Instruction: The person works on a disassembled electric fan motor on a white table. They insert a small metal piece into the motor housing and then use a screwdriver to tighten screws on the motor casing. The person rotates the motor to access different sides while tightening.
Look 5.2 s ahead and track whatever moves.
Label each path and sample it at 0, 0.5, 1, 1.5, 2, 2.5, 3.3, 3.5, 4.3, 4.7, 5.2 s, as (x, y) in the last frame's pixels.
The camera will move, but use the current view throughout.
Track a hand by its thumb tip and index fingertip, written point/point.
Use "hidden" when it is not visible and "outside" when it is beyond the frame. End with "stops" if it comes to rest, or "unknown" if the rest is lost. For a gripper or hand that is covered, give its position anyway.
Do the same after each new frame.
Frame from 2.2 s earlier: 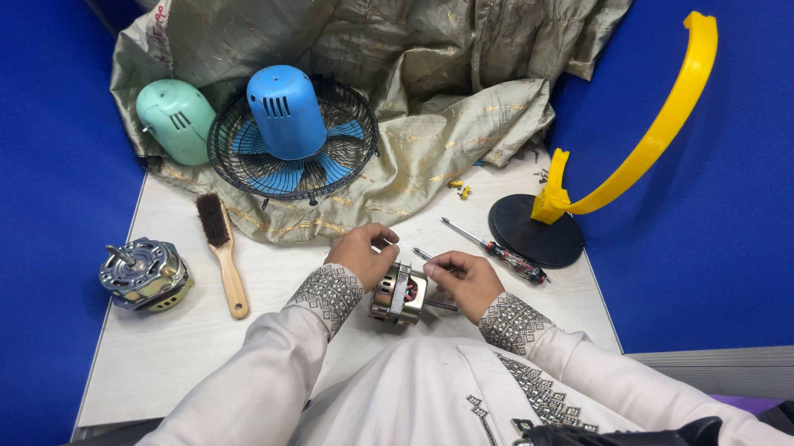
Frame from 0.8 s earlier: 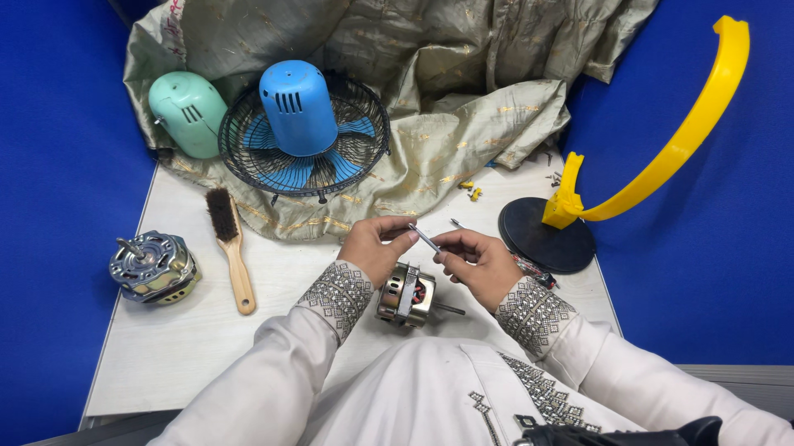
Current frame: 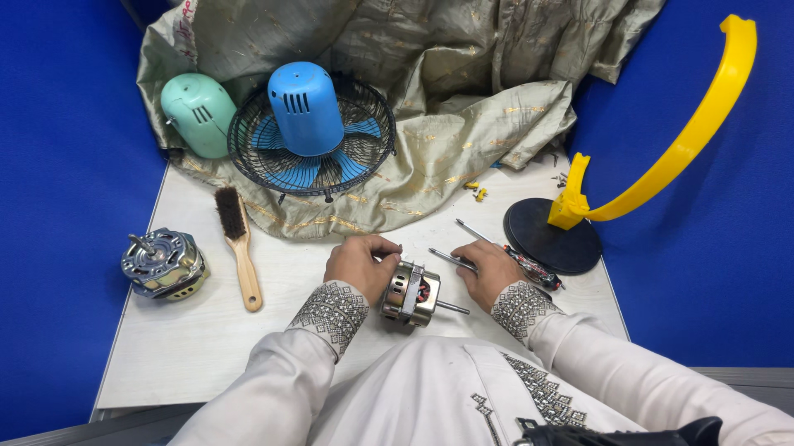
black-handled screwdriver: (474, 268) (501, 280) stops
left hand: (395, 260)/(395, 254) (400, 262)/(401, 258) (392, 262)/(399, 258) (395, 266)/(392, 261) stops
right hand: (459, 269)/(456, 255) (426, 286)/(427, 273) (424, 288)/(423, 274) stops

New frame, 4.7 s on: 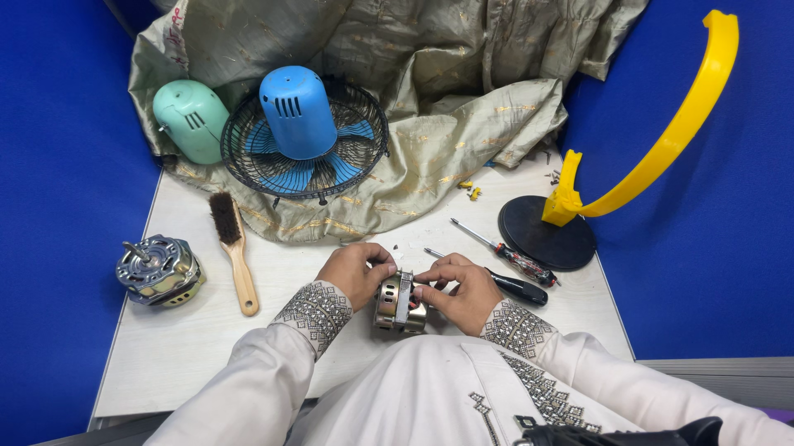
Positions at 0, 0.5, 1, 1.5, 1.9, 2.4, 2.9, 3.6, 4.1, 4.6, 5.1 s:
left hand: (392, 269)/(390, 269) (386, 272)/(389, 269) (387, 274)/(389, 270) (387, 273)/(387, 272) (389, 275)/(390, 273) (387, 276)/(390, 272) (386, 276)/(389, 272) (383, 267)/(386, 263) (401, 256)/(409, 247) (428, 261)/(421, 246) (409, 246)/(410, 239)

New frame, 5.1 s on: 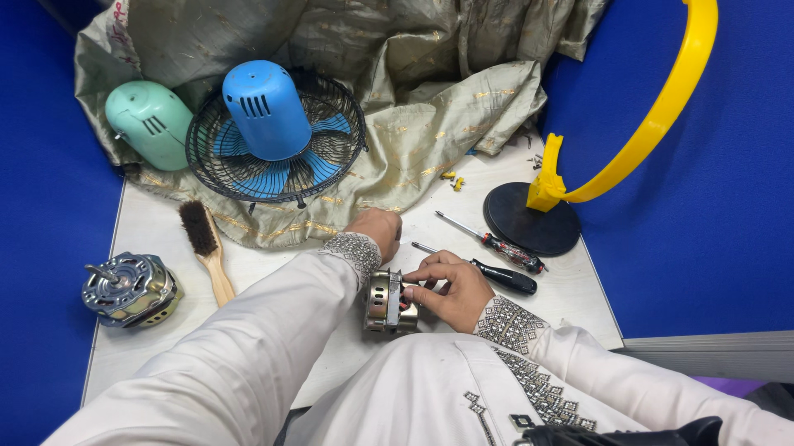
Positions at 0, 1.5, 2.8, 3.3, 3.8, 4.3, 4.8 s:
left hand: (394, 246)/(395, 238) (374, 278)/(374, 278) (374, 281)/(373, 269) (375, 280)/(372, 261) stops

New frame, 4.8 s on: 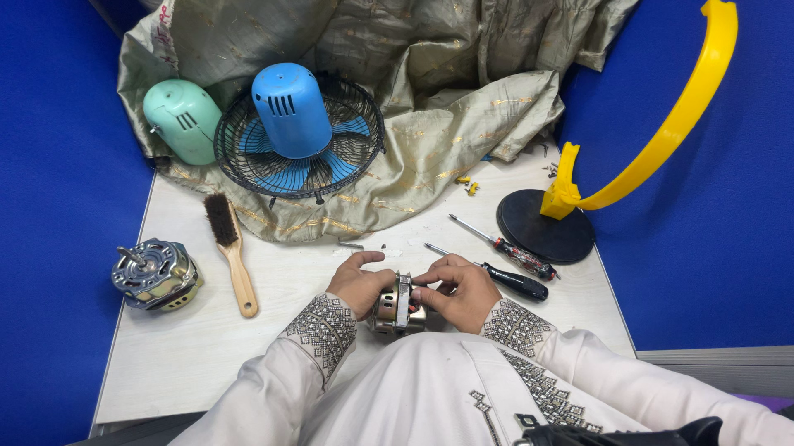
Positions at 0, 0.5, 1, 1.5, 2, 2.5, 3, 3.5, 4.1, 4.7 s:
silver fan motor with long shaft: (399, 305) (399, 304) (399, 303) (398, 303) (398, 304) (399, 306) (402, 300) (388, 286) stops
black-handled screwdriver: (493, 273) (493, 273) (493, 273) (493, 273) (493, 273) (493, 273) (493, 273) (481, 273) (464, 289) (463, 293)
left hand: (392, 276)/(382, 259) (392, 264)/(376, 260) (395, 295)/(391, 262) (391, 308)/(393, 265) (391, 309)/(389, 295) (388, 307)/(390, 284) (421, 329)/(390, 253) (402, 312)/(376, 250) (403, 309)/(379, 255) (396, 309)/(380, 251)
right hand: (417, 296)/(417, 281) (416, 297)/(416, 282) (415, 296)/(413, 281) (415, 298)/(416, 283) (415, 299)/(414, 284) (413, 299)/(414, 284) (448, 278)/(452, 263) (490, 289)/(480, 260) (476, 304)/(460, 274) (474, 310)/(465, 286)

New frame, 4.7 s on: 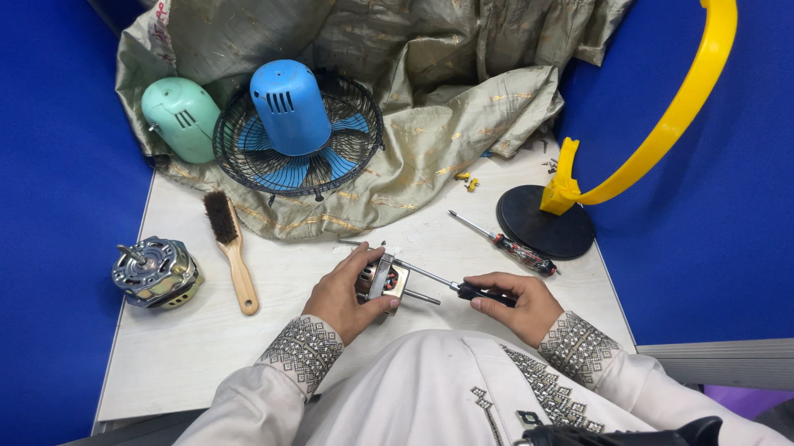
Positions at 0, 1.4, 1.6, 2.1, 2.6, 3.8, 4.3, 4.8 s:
black-handled screwdriver: (463, 290) (459, 299) (456, 297) (455, 311) (456, 314) (451, 304) (453, 295) (451, 294)
left hand: (396, 307)/(379, 248) (380, 277)/(379, 254) (376, 275)/(375, 254) (376, 277)/(380, 257) (376, 279)/(380, 258) (370, 270)/(373, 250) (371, 265)/(375, 248) (369, 262)/(375, 245)
right hand: (474, 308)/(465, 283) (466, 305)/(460, 310) (466, 319)/(467, 299) (460, 326)/(458, 321) (466, 319)/(461, 324) (463, 306)/(452, 318) (463, 314)/(455, 284) (457, 304)/(458, 321)

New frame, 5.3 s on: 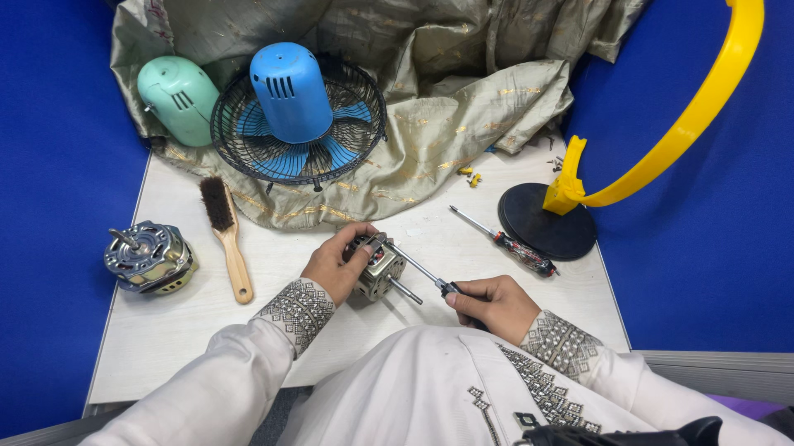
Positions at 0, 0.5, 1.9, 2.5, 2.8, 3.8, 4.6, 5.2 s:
silver fan motor with long shaft: (377, 266) (379, 257) (383, 248) (383, 241) (382, 244) (379, 249) (384, 247) (392, 239)
black-handled screwdriver: (447, 289) (450, 288) (445, 284) (443, 276) (442, 283) (472, 256) stops
left hand: (367, 250)/(374, 235) (396, 272)/(367, 232) (396, 266)/(377, 222) (396, 260)/(374, 216) (394, 262)/(376, 219) (391, 282)/(361, 223) (398, 277)/(362, 222) (395, 271)/(374, 215)
right hand: (451, 301)/(444, 307) (462, 314)/(448, 269) (455, 295)/(435, 280) (451, 296)/(442, 264) (452, 292)/(431, 280) (478, 290)/(474, 246) (477, 293)/(485, 256) (477, 298)/(486, 262)

